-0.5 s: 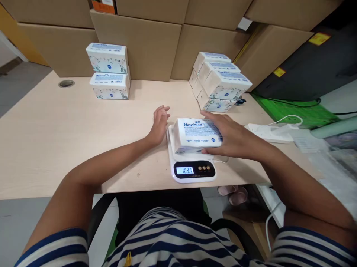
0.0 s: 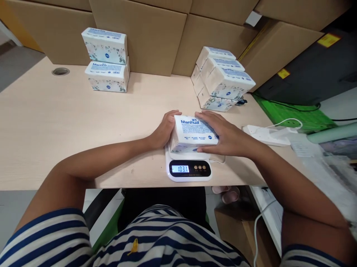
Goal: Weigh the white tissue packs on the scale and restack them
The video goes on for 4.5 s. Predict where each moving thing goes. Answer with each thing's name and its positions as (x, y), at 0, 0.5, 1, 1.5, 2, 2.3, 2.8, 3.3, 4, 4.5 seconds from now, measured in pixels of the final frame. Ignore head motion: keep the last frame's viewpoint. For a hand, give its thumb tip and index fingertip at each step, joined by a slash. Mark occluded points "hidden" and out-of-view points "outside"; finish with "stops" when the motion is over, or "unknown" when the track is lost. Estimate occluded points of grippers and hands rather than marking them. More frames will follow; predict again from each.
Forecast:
white Manhua tissue pack: (194, 133) (203, 130) (203, 130) (203, 130) (203, 130) (203, 130) (203, 130) (203, 130) (178, 83) (180, 79)
left hand: (173, 111)/(178, 114) (162, 103)/(172, 110) (161, 101)/(175, 109) (165, 100)/(175, 109) (168, 102)/(176, 109) (165, 103)/(173, 109) (171, 111)/(171, 106) unknown
right hand: (195, 152)/(191, 115) (234, 108)/(231, 90) (275, 106)/(237, 102) (271, 105)/(233, 102) (271, 111)/(231, 102) (260, 107)/(230, 102) (247, 109)/(226, 103) (253, 125)/(245, 103) (172, 91)/(168, 81) (172, 83)/(170, 73)

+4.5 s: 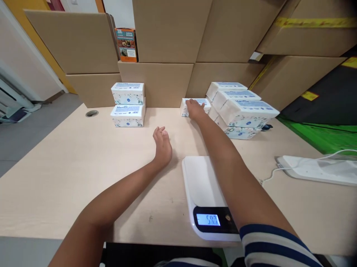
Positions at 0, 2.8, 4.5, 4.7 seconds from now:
white Manhua tissue pack: (128, 116) (216, 162) (224, 167) (224, 167)
right hand: (188, 112)/(184, 103) (226, 184)/(216, 141) (270, 147)/(297, 115) (290, 151)/(306, 117)

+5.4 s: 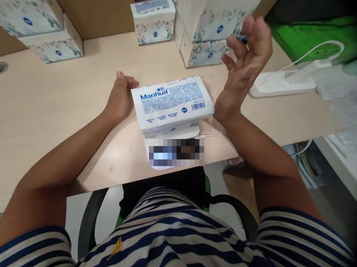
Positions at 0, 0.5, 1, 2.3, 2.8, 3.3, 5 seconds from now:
white Manhua tissue pack: (172, 107) (156, 106) (140, 7) (147, 3) stops
white Manhua tissue pack: (31, 16) (31, 16) (31, 16) (39, 33) (169, 101) (176, 106) (180, 104)
left hand: (115, 62)/(138, 87) (117, 75)/(135, 88) (121, 83)/(136, 91) (133, 94)/(139, 95) (114, 78)/(127, 80) (126, 95)/(135, 85) unknown
right hand: (250, 76)/(256, 13) (165, 119)/(130, 69) (143, 30)/outside (50, 48)/(31, 6) (183, 120)/(190, 85) (176, 119)/(202, 56) (249, 70)/(212, 53)

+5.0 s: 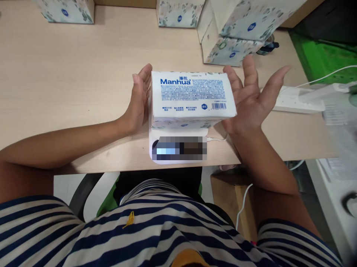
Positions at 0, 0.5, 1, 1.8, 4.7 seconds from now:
white Manhua tissue pack: (191, 99) (191, 99) (191, 99) (170, 67) (181, 22)
white Manhua tissue pack: (64, 11) (64, 11) (64, 11) (64, 11) (167, 89)
right hand: (280, 73)/(239, 48) (232, 79)/(237, 50) (263, 71)/(240, 50) (173, 85)/(144, 29) (166, 120)/(156, 56)

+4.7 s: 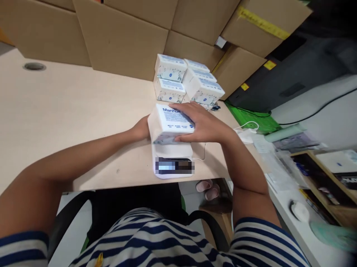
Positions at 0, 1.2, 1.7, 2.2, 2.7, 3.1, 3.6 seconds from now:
white Manhua tissue pack: (170, 124) (188, 133) stops
left hand: (165, 127)/(166, 115) (164, 128)/(162, 118) (165, 123)/(162, 118) (165, 124)/(161, 119) (164, 124)/(161, 118) (159, 123)/(159, 119) (168, 156)/(169, 113)
right hand: (172, 141)/(165, 108) (241, 113)/(208, 107) (228, 115)/(193, 116) (228, 115)/(194, 116) (226, 114)/(195, 116) (216, 116)/(192, 117) (220, 116)/(195, 116)

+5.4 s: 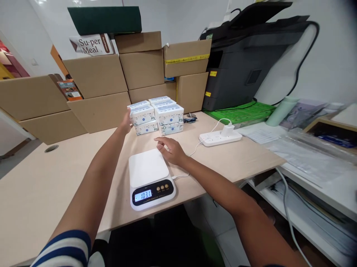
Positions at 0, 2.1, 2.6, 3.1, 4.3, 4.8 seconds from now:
white Manhua tissue pack: (142, 114) (152, 156) (154, 158) (154, 156) (125, 151) (98, 144)
right hand: (156, 146)/(151, 142) (169, 152)/(159, 137) (167, 152)/(160, 134) (160, 152)/(169, 126) (127, 154)/(121, 143) (99, 149)/(99, 143)

